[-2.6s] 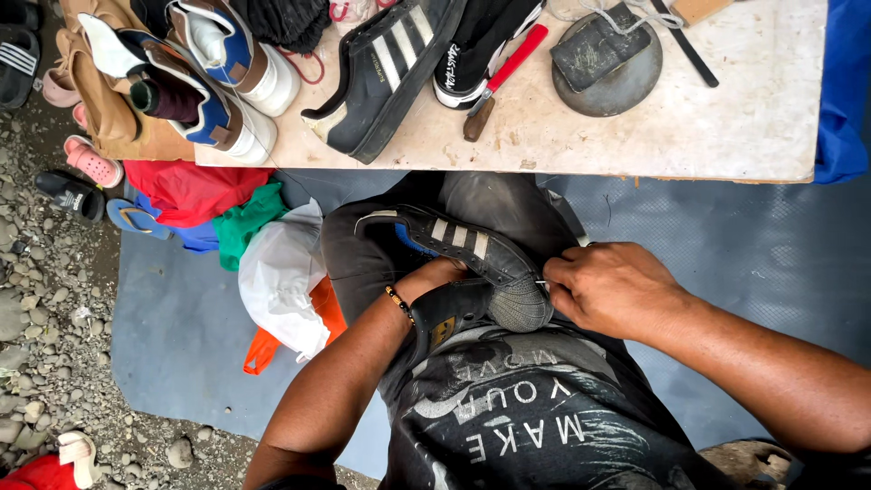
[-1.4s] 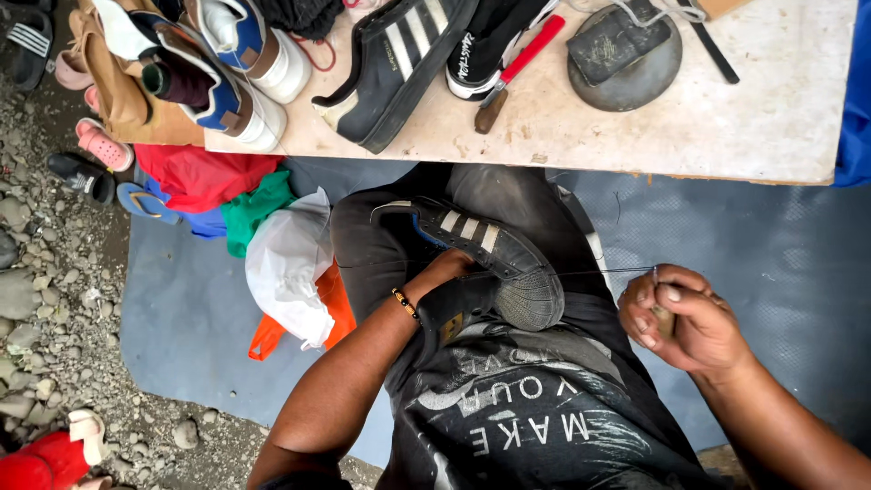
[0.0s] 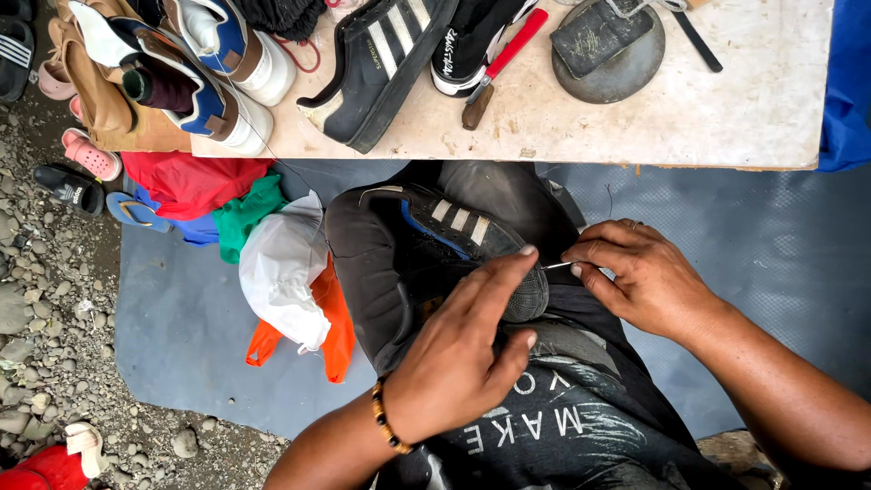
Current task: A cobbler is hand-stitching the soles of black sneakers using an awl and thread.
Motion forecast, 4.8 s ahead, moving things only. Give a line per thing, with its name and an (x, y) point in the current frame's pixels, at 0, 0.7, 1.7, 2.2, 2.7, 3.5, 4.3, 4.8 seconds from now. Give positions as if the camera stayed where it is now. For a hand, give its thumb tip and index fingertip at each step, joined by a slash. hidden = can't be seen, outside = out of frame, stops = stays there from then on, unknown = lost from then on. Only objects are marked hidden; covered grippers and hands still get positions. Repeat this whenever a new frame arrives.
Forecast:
black sneaker with white stripes: (460, 252) (460, 252) (446, 246) (443, 248) (463, 257) (470, 255) (475, 252) (478, 251)
awl with rounded wooden handle: (582, 267) (623, 312) (570, 259) (816, 273) (614, 280) hidden (597, 257) (597, 255)
left hand: (529, 334)/(531, 255) (561, 321)/(572, 241) (527, 267)/(523, 263) (528, 267)/(523, 265) (419, 278)/(438, 247) (491, 279)/(498, 262) (485, 292)/(484, 270) (424, 251)/(416, 271)
right hand: (575, 270)/(561, 257) (609, 302)/(596, 315) (565, 262)/(557, 247) (863, 235)/(819, 223) (591, 263)/(578, 270) (610, 260)/(587, 218) (556, 284)/(590, 255) (555, 283)/(595, 276)

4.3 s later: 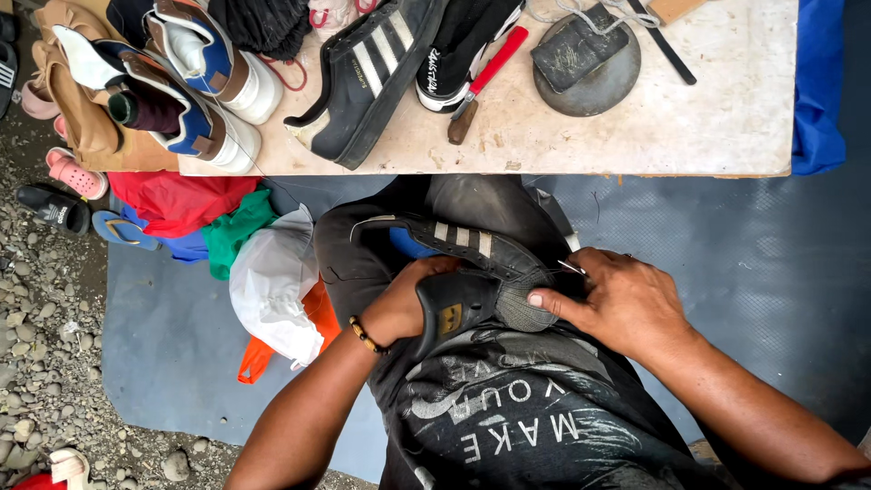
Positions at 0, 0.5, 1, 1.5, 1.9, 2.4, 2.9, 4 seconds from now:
black sneaker with white stripes: (463, 268) (466, 267) (465, 265) (441, 289) (429, 275) (420, 280) (407, 280) (389, 298)
awl with rounded wooden handle: (578, 272) (579, 273) (652, 247) (555, 255) (531, 209) (506, 159) (484, 116) (484, 116)
red-handled knife: (495, 63) (495, 63) (495, 63) (495, 63) (495, 63) (495, 63) (482, 88) (466, 253)
left hand: (473, 308)/(472, 285) (412, 269)/(405, 288) (431, 289)/(446, 281) (488, 307)/(493, 284) (451, 316)/(445, 290) (417, 346)/(410, 348) (393, 327)/(389, 294) (376, 326)/(397, 326)
right hand: (542, 298)/(575, 269) (541, 297)/(580, 289) (609, 246)/(619, 234) (528, 250)/(511, 219) (503, 125)/(512, 75) (506, 97)/(489, 70) (492, 90)/(483, 69) (491, 274)/(468, 234)

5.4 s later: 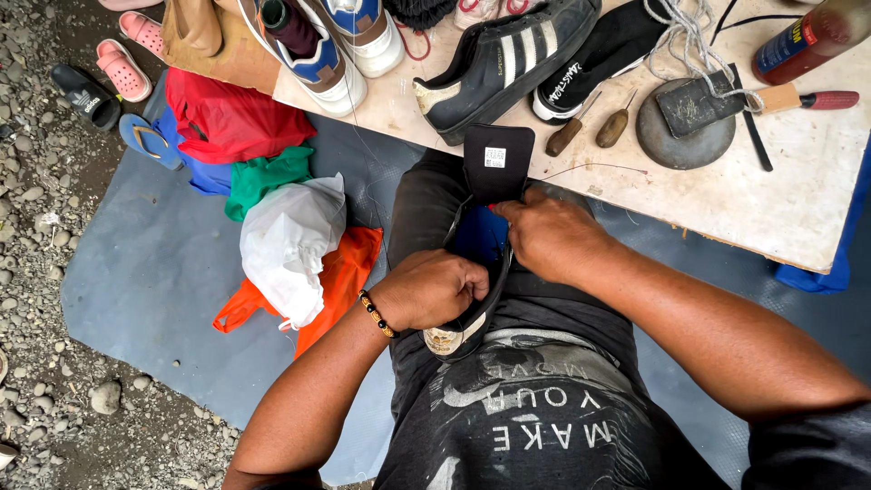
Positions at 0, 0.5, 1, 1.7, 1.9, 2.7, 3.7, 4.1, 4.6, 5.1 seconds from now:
black sneaker with white stripes: (476, 259) (468, 266) (471, 262) (466, 266) (474, 258) (497, 254) (514, 264) (518, 263) (513, 256) (465, 243)
red-handled knife: hidden hidden hidden hidden (506, 215) (633, 257) (626, 246) (616, 237) (618, 232) (738, 161)
left hand: (471, 293)/(479, 300) (404, 275)/(414, 274) (430, 250)/(443, 256) (402, 248)/(411, 269) (467, 246)/(440, 214) (563, 208)/(527, 221) (583, 213)/(589, 212) (592, 217)/(595, 215) (580, 197)/(585, 192) (476, 188)/(472, 198)
right hand: (512, 225)/(496, 211) (507, 233)/(497, 215) (510, 229)/(495, 215) (512, 238)/(503, 229) (535, 238)/(499, 209) (653, 279)/(630, 263) (629, 254)/(617, 235) (619, 245)/(606, 228) (630, 244)/(617, 228) (728, 172)/(743, 163)

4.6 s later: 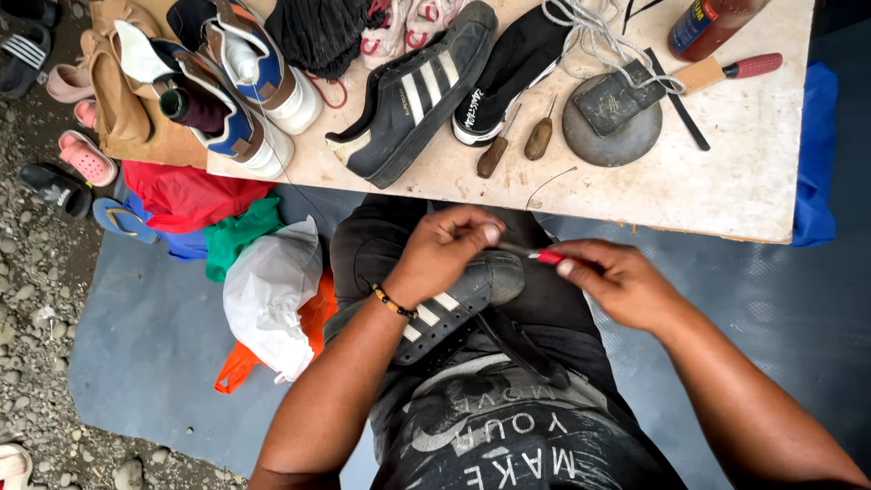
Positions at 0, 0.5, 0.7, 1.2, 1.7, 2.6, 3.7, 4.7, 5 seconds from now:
black sneaker with white stripes: (446, 302) (409, 289) (415, 280) (411, 276) (419, 273) (452, 315) (481, 311) (457, 293) (454, 295)
red-handled knife: (547, 257) (669, 149) (667, 146) (664, 174) stops
left hand: (500, 230)/(506, 224) (408, 232)/(408, 241) (387, 226)/(390, 230) (252, 241)/(257, 251) (409, 309)/(405, 299) (403, 301)/(383, 270) (431, 320)/(412, 282) (439, 337)/(421, 255) (429, 312)/(424, 290)
right hand: (563, 266)/(549, 251) (662, 162)/(676, 148) (666, 162)/(682, 141) (505, 240)/(506, 221) (498, 249)/(499, 224) (539, 317)/(527, 258) (554, 303)/(547, 258) (494, 301)/(488, 285) (486, 297)/(478, 281)

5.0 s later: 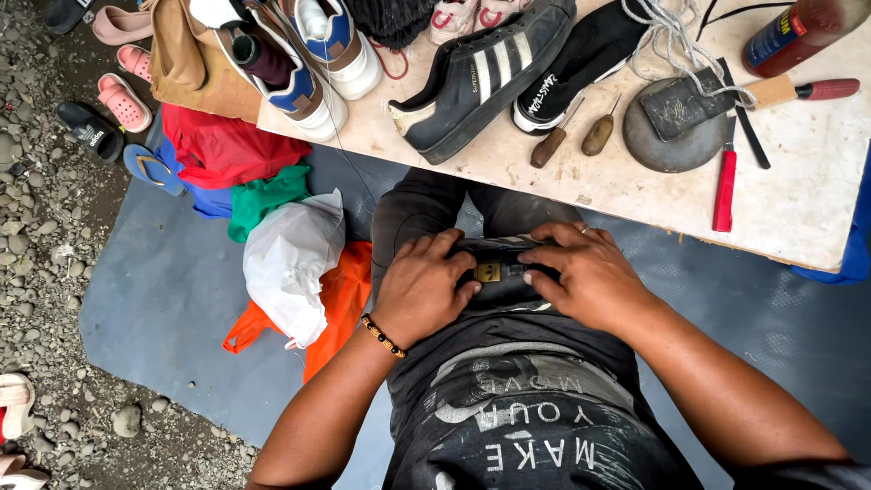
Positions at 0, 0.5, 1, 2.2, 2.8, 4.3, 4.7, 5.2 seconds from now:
black sneaker with white stripes: (501, 275) (521, 276) (430, 85) (297, 2) outside (381, 6) stops
black sneaker with white stripes: (487, 78) (487, 78) (487, 78) (487, 78) (487, 78) (523, 271) (502, 278) (502, 290)
left hand: (476, 288)/(471, 266) (474, 319)/(482, 268) (418, 156)/(397, 131) outside outside (515, 292)/(505, 253) (587, 395)/(603, 354) (523, 294)/(532, 298)
right hand: (532, 281)/(525, 264) (597, 247)/(587, 233) (553, 265)/(554, 244) (550, 257)/(546, 245) (551, 255)/(547, 246) (624, 228)/(601, 221) (615, 237)/(586, 233) (607, 269)/(583, 243)

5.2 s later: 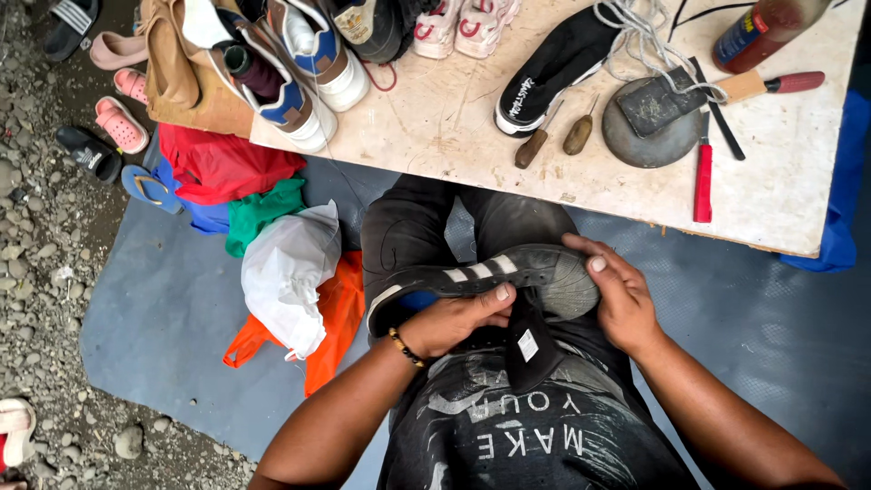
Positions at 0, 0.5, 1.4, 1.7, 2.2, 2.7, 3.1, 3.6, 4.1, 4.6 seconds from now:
black sneaker with white stripes: (490, 286) (479, 288) (461, 278) (460, 280) (463, 269) (466, 263) stops
awl with rounded wooden handle: (578, 133) (578, 133) (578, 133) (582, 138) (566, 259) (559, 255) stops
left hand: (510, 289)/(520, 294) (531, 291)/(537, 284) (526, 298)/(522, 284) (526, 296)/(519, 274) (527, 257)/(502, 277) (292, 105)/(296, 97) (310, 79)/(300, 75) (310, 74)/(308, 68) (289, 73)/(289, 67) (294, 69)/(293, 65)
right hand: (590, 262)/(567, 238) (561, 303)/(560, 262) (579, 161)/(586, 137) (566, 148)/(582, 127) (543, 264)/(549, 261) (541, 257)/(549, 255) (543, 254)/(550, 263) (542, 251)/(546, 256) stops

